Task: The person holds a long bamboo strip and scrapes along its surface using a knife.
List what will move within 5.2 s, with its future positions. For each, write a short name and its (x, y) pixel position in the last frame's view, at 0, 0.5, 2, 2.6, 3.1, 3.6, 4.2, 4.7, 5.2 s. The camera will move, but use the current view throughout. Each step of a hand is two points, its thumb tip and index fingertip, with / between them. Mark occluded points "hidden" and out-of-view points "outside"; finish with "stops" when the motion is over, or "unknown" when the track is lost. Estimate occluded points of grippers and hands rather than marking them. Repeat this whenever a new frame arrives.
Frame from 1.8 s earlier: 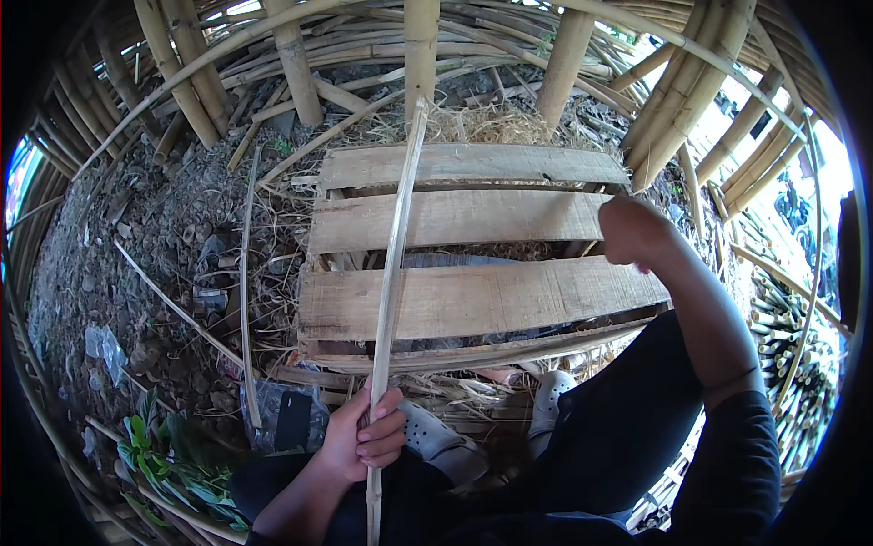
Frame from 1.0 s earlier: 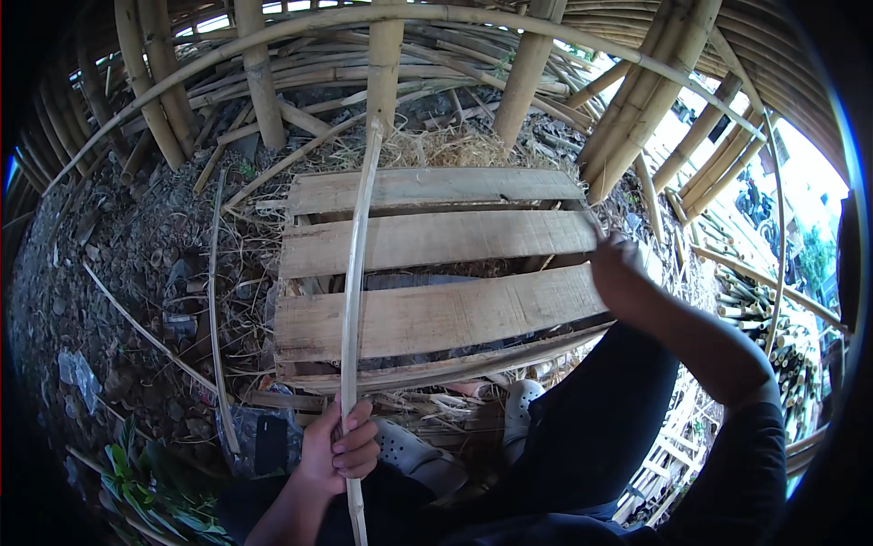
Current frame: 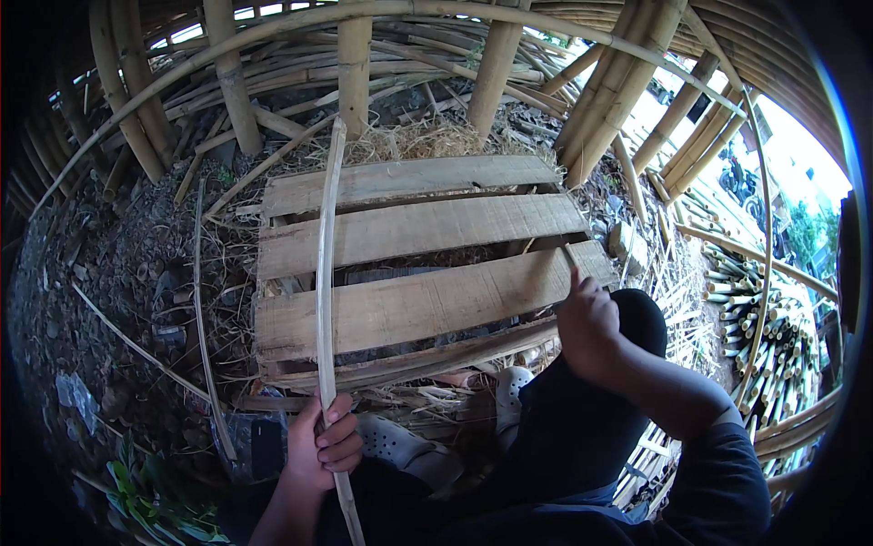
long pale bamboo strip: (325, 325) (330, 325) (333, 333) (358, 340) (363, 332) (375, 327) (374, 323) (397, 317) (377, 308)
knife with pink handle: (574, 274) (465, 243) (517, 161) (377, 302) (383, 279) (387, 282) (392, 267) (424, 203) (427, 192)
left hand: (319, 391)/(327, 418) (322, 386)/(333, 416) (325, 390)/(341, 422) (344, 396)/(357, 425) (350, 402)/(353, 436) (353, 406)/(363, 441) (353, 409)/(396, 436) (367, 407)/(392, 436) (351, 404)/(391, 402)
right hand: (583, 306)/(585, 271) (498, 276)/(481, 238) (528, 195)/(524, 175) (411, 313)/(404, 306) (385, 309)/(411, 317) (389, 314)/(408, 322) (391, 307)/(398, 318) (419, 237)/(434, 250) (437, 214)/(444, 232)

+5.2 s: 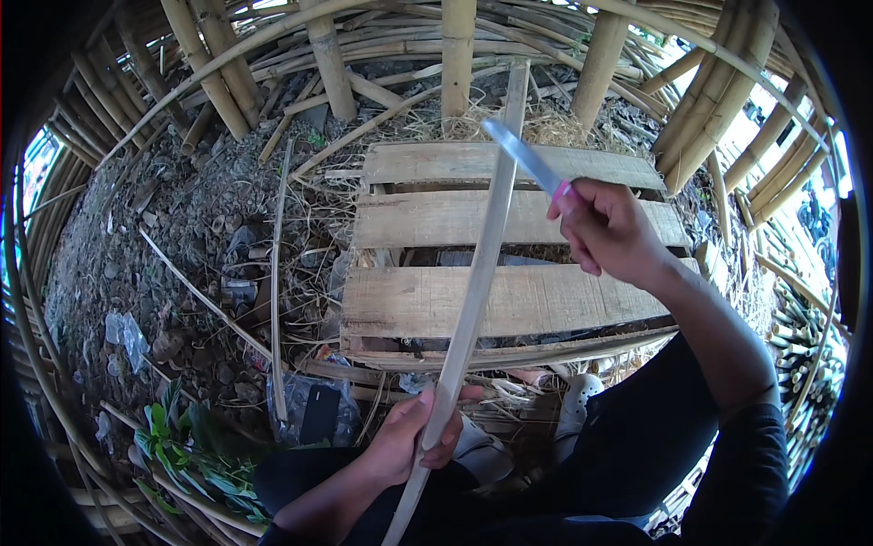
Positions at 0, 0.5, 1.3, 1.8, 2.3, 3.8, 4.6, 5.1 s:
long pale bamboo strip: (477, 295) (465, 310) (470, 338) (472, 338) (468, 332) (469, 328) (464, 335) (468, 337)
knife with pink handle: (550, 182) (486, 321) (463, 376) (460, 388) (455, 399) (459, 369) (464, 331) (516, 213)
left hand: (432, 393)/(472, 394) (430, 391)/(451, 424) (440, 397)/(449, 435) stops
right hand: (559, 207)/(561, 227) (504, 340)/(514, 328) (462, 393)/(499, 371) (463, 397)/(505, 376) (456, 413)/(503, 390) (462, 366)/(497, 348) (472, 331)/(520, 327) (508, 219)/(549, 233)

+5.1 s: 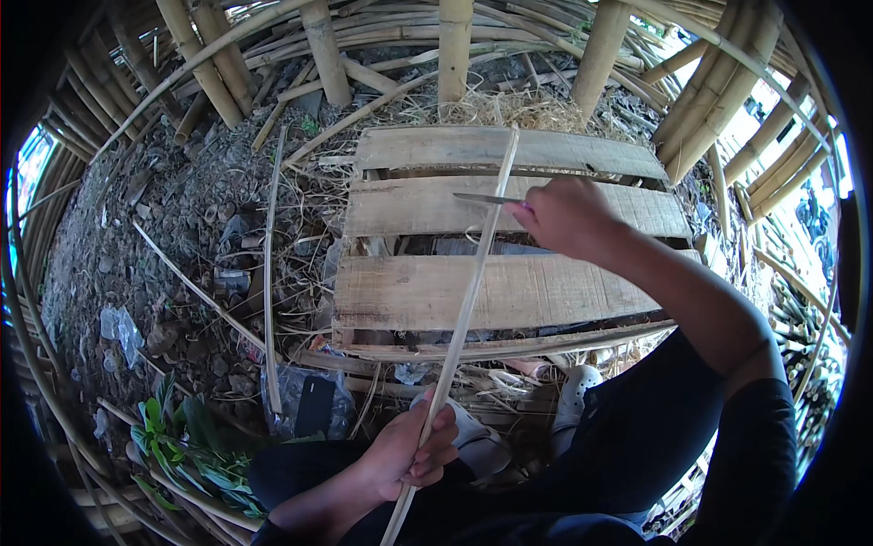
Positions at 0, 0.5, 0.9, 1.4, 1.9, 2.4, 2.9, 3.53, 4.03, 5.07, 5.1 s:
knife with pink handle: (510, 202) (469, 274) (455, 338) (459, 356) (459, 336) (454, 327) (468, 293) (495, 244) (471, 324) (500, 248) (517, 220)
left hand: (425, 390)/(437, 430) (436, 393)/(457, 433) (429, 394)/(450, 428) (426, 388)/(427, 433) (435, 400)/(430, 436) (427, 389)/(426, 431) (430, 393)/(432, 438) (432, 397)/(431, 444) stops
right hand: (502, 209)/(544, 223) (472, 298)/(509, 310) (466, 354)/(497, 345) (470, 335)/(511, 352) (465, 316)/(505, 327) (466, 308)/(509, 328) (482, 272)/(512, 288) (499, 238)/(539, 265) (493, 285)/(532, 299) (531, 209)/(552, 222) (535, 208)/(552, 218)

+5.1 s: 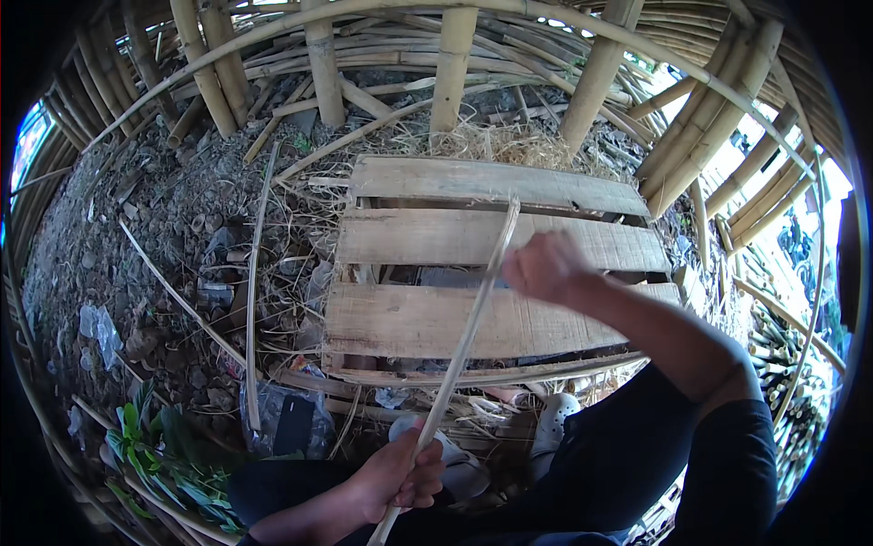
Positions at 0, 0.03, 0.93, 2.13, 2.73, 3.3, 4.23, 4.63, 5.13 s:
long pale bamboo strip: (457, 363) (459, 364) (428, 360) (446, 372) (442, 372) (447, 366) (369, 332) stops
knife with pink handle: (494, 277) (511, 251) (442, 383) (470, 307) (469, 303) (447, 378) (454, 329) (463, 305) (500, 298)
left hand: (422, 420)/(417, 467) (422, 420)/(417, 467) (413, 422)/(399, 450) (433, 437)/(412, 459) (426, 428)/(408, 459) (413, 414)/(422, 451) (356, 395)/(363, 433) stops
right hand: (526, 241)/(545, 254) (530, 239)/(546, 250) (441, 401)/(484, 379) (465, 317)/(502, 310) (464, 322)/(513, 326) (448, 389)/(494, 378) (476, 347)/(465, 330) (481, 320)/(476, 308) (518, 303)/(513, 292)

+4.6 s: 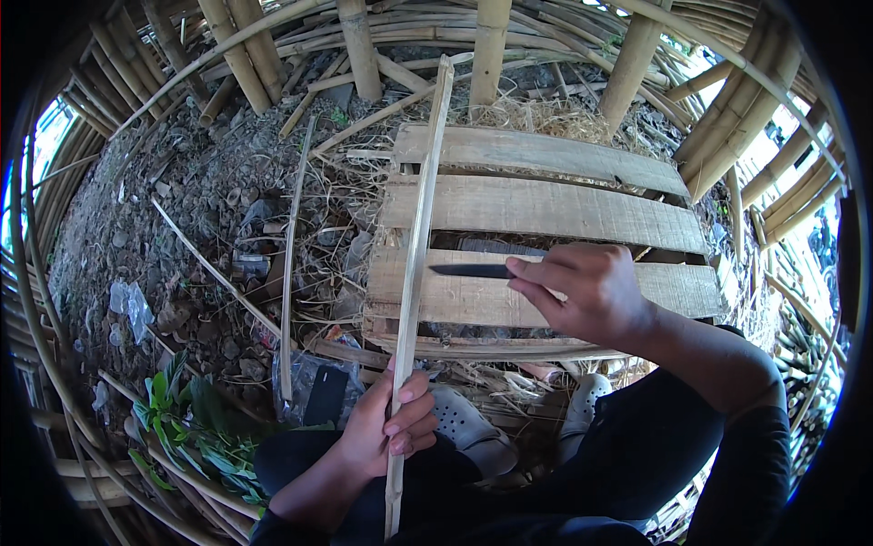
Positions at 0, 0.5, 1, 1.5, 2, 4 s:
knife with pink handle: (505, 272) (540, 267) (564, 292) (539, 302) (491, 330) (470, 349)
right hand: (522, 288)/(517, 275) (557, 273)/(552, 262) (584, 296)/(578, 282) (556, 319)/(547, 298) (524, 338)/(514, 329) (517, 352)/(506, 340)

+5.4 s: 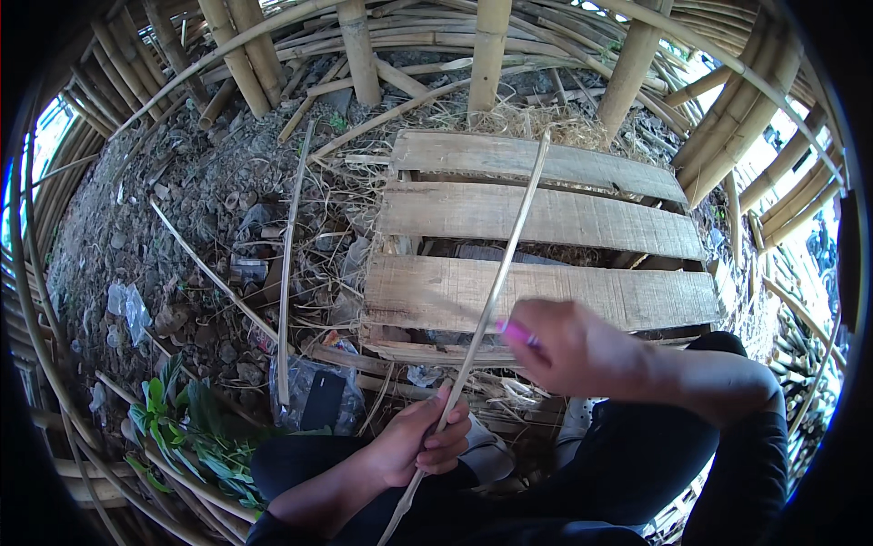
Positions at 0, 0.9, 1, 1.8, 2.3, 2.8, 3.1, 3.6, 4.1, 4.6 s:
long pale bamboo strip: (480, 330) (464, 345) (463, 345) (465, 344) (463, 345) (468, 343) stops
knife with pink handle: (494, 325) (462, 356) (456, 361) (463, 351) (473, 317) (492, 284) (497, 275) (496, 292) (490, 298) (523, 222)
left hand: (439, 385)/(449, 421) (436, 385)/(439, 416) (435, 384)/(440, 416) (444, 398)/(437, 419) (445, 400)/(436, 421) (447, 402)/(436, 421) (447, 401)/(437, 421) (445, 399)/(438, 424) (439, 396)/(439, 427) (435, 391)/(441, 427)
right hand: (513, 343)/(523, 327) (478, 364)/(505, 351) (476, 371)/(503, 357) (488, 352)/(510, 340) (493, 330)/(515, 315) (502, 309)/(521, 295) (512, 290)/(525, 284) (511, 297)/(531, 285) (512, 286)/(530, 275) (530, 243)/(548, 235)

